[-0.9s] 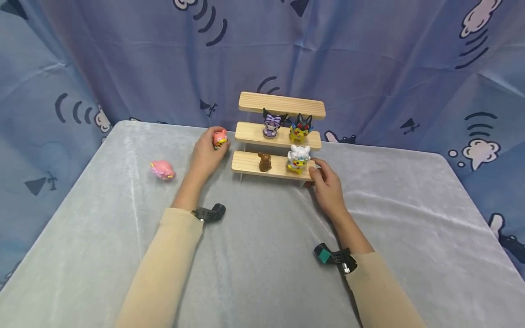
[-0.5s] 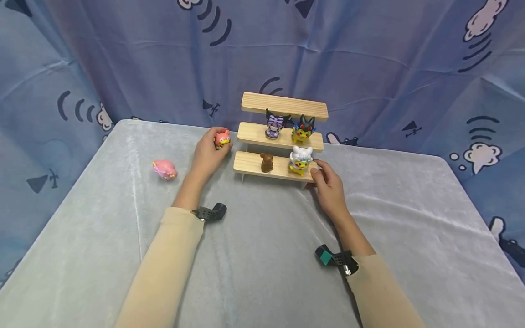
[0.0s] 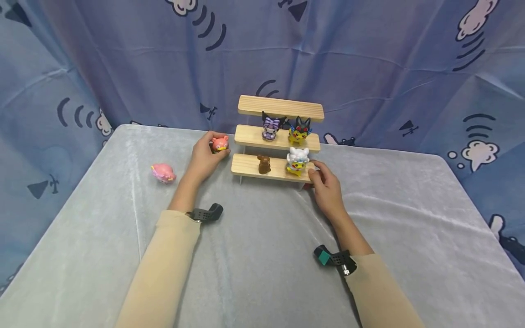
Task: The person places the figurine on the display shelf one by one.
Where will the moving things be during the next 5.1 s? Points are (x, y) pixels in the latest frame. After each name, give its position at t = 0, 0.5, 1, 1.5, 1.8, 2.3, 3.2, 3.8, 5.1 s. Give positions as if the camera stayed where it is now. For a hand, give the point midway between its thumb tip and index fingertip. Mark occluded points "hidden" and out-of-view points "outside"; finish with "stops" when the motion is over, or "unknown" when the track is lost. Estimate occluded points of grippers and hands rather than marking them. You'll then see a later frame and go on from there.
Pikachu figurine with pink hood: (220, 143) (219, 144) (219, 144) (219, 144) (219, 144) (217, 141) (261, 89) (299, 94) (301, 96)
left hand: (236, 144) (236, 144) (236, 144) (236, 143) (236, 144) (235, 140) (281, 87) (319, 93) (229, 118)

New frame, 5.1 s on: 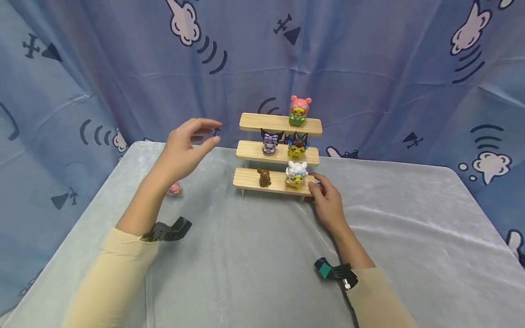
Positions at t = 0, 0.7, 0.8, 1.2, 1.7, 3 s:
light pink figurine with brown base: (173, 189) (173, 189) (173, 189) (173, 184) (172, 182) (225, 113)
left hand: (228, 133) (191, 181) (190, 184) (192, 184) (191, 183) (244, 110)

